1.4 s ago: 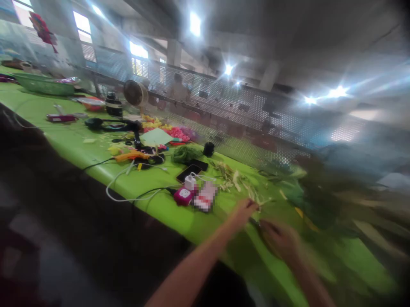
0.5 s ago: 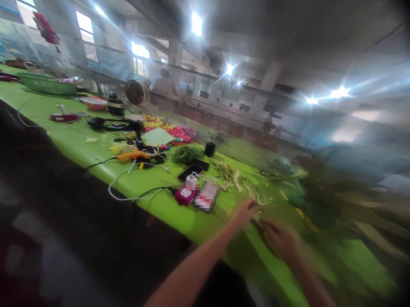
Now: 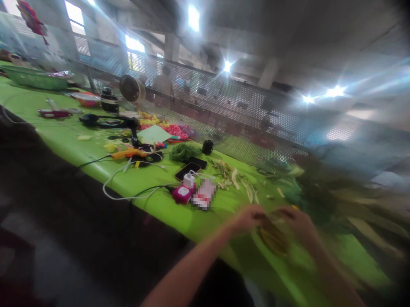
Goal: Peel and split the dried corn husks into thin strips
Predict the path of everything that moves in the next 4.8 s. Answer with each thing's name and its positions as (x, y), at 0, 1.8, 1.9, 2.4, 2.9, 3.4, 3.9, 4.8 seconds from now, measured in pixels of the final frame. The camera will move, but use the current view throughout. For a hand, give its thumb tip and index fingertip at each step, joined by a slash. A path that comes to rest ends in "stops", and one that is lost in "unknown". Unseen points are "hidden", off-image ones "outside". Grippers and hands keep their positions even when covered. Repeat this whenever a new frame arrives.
pale yellow-green corn husk bunch: (272, 235) (254, 223) (254, 223) (260, 225) (251, 226) (254, 229) (259, 233) (248, 233)
left hand: (268, 222)/(268, 222) (257, 213)/(253, 215) (257, 214)/(253, 213) (259, 218)/(259, 215) (255, 211)/(252, 211) (253, 213)/(253, 214) (266, 222)/(263, 224) (259, 217)/(258, 218)
right hand: (276, 212)/(272, 214) (257, 217)/(254, 216) (258, 215)/(256, 214) (261, 208)/(258, 210) (258, 216)/(254, 212) (263, 219)/(263, 221) (266, 212)/(264, 210) (264, 219)/(263, 218)

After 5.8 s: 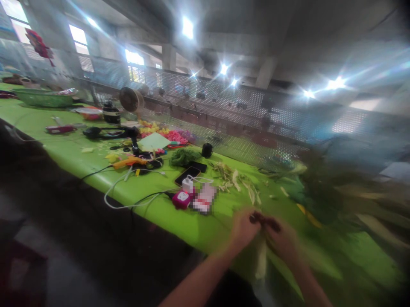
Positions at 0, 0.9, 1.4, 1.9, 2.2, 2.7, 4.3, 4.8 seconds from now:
pale yellow-green corn husk bunch: (261, 246) (259, 245) (261, 240) (260, 240) (260, 235) (260, 235) (263, 239) (263, 237)
right hand: (264, 223)/(261, 222) (267, 224)/(262, 218) (269, 221)/(270, 221) (269, 221)/(269, 223) (274, 220)/(275, 224) (281, 221)/(279, 222) (271, 219)/(272, 220) (272, 217)/(275, 222)

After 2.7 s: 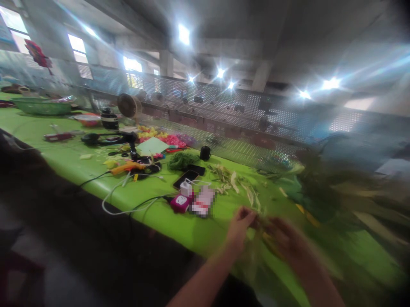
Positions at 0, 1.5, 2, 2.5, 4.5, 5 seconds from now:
left hand: (256, 213)/(252, 217) (268, 226)/(263, 225) (261, 224)/(258, 221) (263, 228)/(264, 229) (254, 224)/(260, 219) (260, 223)/(261, 222)
right hand: (280, 222)/(278, 223) (269, 220)/(271, 221) (271, 218)/(274, 223) (269, 219)/(272, 224) (259, 224)/(260, 227) (264, 222)/(264, 225)

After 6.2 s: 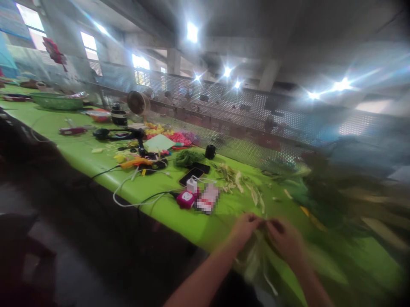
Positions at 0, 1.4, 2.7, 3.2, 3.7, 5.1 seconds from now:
pale yellow-green corn husk bunch: (259, 249) (261, 246) (261, 243) (258, 238) (258, 238) (258, 233)
left hand: (262, 222)/(261, 225) (267, 219)/(264, 222) (263, 216)/(261, 218) (257, 210)/(254, 216) (252, 206)/(249, 212) (263, 214)/(260, 217)
right hand: (268, 224)/(267, 225) (268, 222)/(267, 223) (267, 223)/(266, 225) (270, 221)/(269, 225) (270, 221)/(269, 224) (273, 216)/(270, 217)

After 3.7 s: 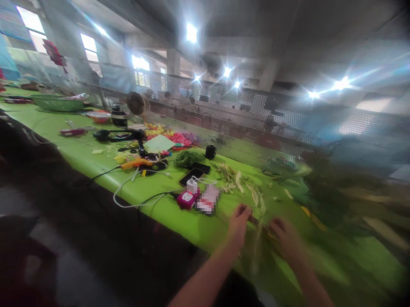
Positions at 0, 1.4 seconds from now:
left hand: (253, 206)/(250, 213) (264, 214)/(261, 218)

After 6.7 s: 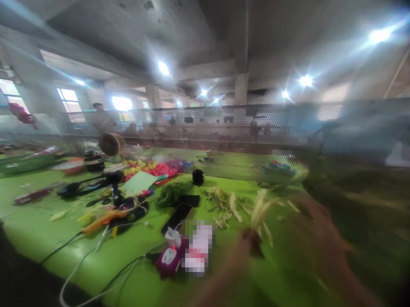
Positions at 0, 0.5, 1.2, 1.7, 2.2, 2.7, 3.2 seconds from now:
pale yellow-green corn husk bunch: (259, 215) (268, 218) (263, 225) (269, 232) (255, 226) (266, 240) (259, 247)
left hand: (256, 229)/(259, 243) (267, 235)/(268, 245) (260, 234)/(262, 246) (262, 237)/(267, 240) (249, 225)/(253, 230) (262, 239)/(264, 239) unknown

